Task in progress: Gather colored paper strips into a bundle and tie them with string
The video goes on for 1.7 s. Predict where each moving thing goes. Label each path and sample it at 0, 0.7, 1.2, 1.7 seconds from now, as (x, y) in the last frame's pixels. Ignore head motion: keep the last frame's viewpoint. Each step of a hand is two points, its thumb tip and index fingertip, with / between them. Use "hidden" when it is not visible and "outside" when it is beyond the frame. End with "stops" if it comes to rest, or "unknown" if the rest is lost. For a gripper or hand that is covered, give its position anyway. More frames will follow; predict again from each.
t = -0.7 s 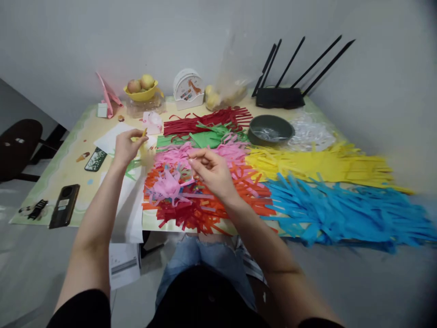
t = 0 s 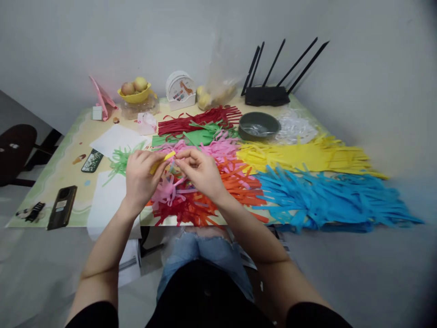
yellow paper tassel: (157, 166) (160, 176) (157, 181) (161, 183)
green paper tassel: (121, 161) (120, 158) (151, 166) (153, 166)
left hand: (170, 162)/(166, 159) (141, 157)/(139, 163) (152, 154)/(155, 153) (161, 161)/(160, 154)
right hand: (173, 163)/(174, 160) (189, 154)/(191, 154) (168, 165)/(166, 165) (170, 168)/(170, 169)

